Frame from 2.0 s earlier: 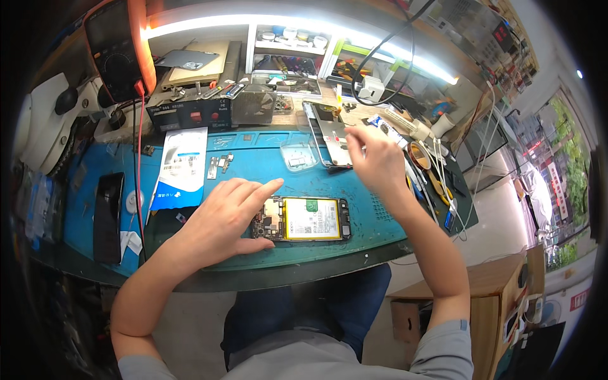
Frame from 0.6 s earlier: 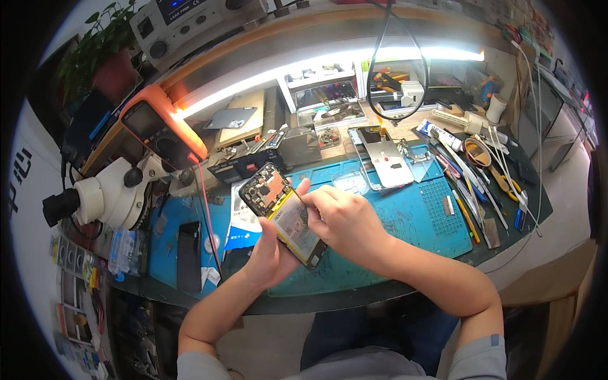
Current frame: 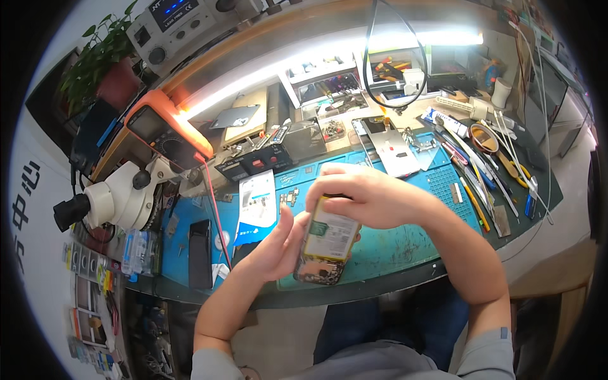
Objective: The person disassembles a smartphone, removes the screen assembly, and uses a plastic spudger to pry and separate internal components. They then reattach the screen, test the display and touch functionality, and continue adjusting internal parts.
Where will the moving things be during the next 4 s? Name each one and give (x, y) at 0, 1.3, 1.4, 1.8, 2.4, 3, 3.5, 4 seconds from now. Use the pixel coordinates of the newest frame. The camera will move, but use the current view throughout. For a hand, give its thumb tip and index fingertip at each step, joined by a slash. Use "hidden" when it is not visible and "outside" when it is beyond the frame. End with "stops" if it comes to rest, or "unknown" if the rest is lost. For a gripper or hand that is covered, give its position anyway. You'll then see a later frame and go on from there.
opened smartphone body: (328, 237) (306, 194) (306, 194) (302, 189) stops
yellow-edged phone battery: (331, 231) (306, 180) (305, 180) (301, 176) (304, 172) stops
left hand: (275, 196)/(338, 205) (268, 185)/(324, 168) (267, 182)/(322, 167) (264, 177)/(316, 167) (268, 175)/(312, 158) (267, 176)/(307, 161) (266, 172)/(318, 159) (264, 171)/(315, 159)
right hand: (328, 210)/(311, 205) (311, 205)/(316, 198) (310, 199)/(318, 195) (308, 199)/(310, 183) (305, 197)/(309, 181) (307, 202)/(303, 194) (305, 198)/(313, 191) (305, 204)/(311, 198)

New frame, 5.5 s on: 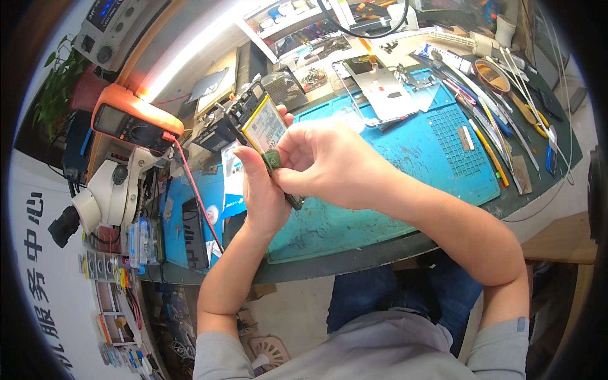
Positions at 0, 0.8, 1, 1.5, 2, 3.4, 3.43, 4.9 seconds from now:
opened smartphone body: (265, 147) (274, 151) (275, 153) (287, 151) (291, 158) (317, 246) (317, 245) (313, 236)
yellow-edged phone battery: (266, 133) (272, 134) (273, 132) (281, 138) (282, 146) (318, 220) (318, 219) (315, 205)
left hand: (222, 149)/(273, 109) (233, 160)/(298, 117) (237, 162)/(298, 118) (239, 146)/(309, 119) (260, 143)/(281, 134) (316, 222)/(338, 200) (315, 222)/(338, 200) (311, 204)/(337, 193)
right hand: (280, 177)/(285, 169) (277, 165)/(285, 161) (275, 169)/(283, 160) (282, 162)/(277, 143) (280, 163)/(277, 148) (312, 251)/(327, 263) (313, 251)/(327, 263) (304, 248)/(326, 256)

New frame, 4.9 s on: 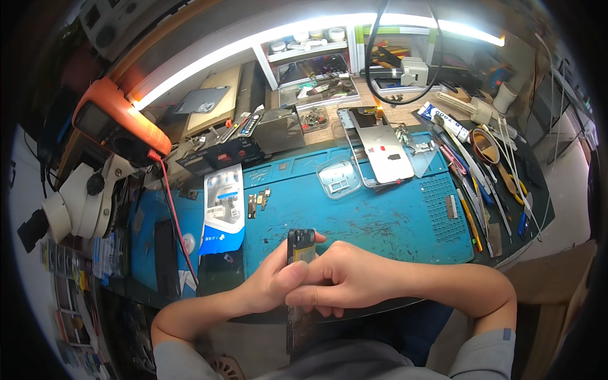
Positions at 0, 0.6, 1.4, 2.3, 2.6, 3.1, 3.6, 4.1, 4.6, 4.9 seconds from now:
opened smartphone body: (299, 287) (298, 295) (276, 292) (290, 235) (294, 231) (288, 231) (284, 221) (277, 225) (281, 230) (272, 227)
yellow-edged phone battery: (305, 258) (304, 270) (313, 289) (319, 190) (319, 191) (294, 286) (308, 240) (296, 236) (296, 241) (294, 235)
left hand: (305, 261)/(322, 243) (294, 273)/(319, 248) (259, 244)/(323, 251) (237, 218)/(279, 170) (208, 209)/(285, 174) (240, 206)/(314, 204) (247, 210)/(310, 174) (225, 222)/(300, 173) (228, 233)/(304, 176) (224, 228)/(291, 177)
right hand: (293, 301)/(312, 307) (294, 299)/(315, 317) (310, 306)/(337, 318) (328, 198)/(327, 178) (331, 198)/(330, 176) (326, 282)/(309, 294) (295, 249)/(297, 227) (282, 253)/(288, 228) (284, 258)/(293, 236) (279, 250)/(285, 235)

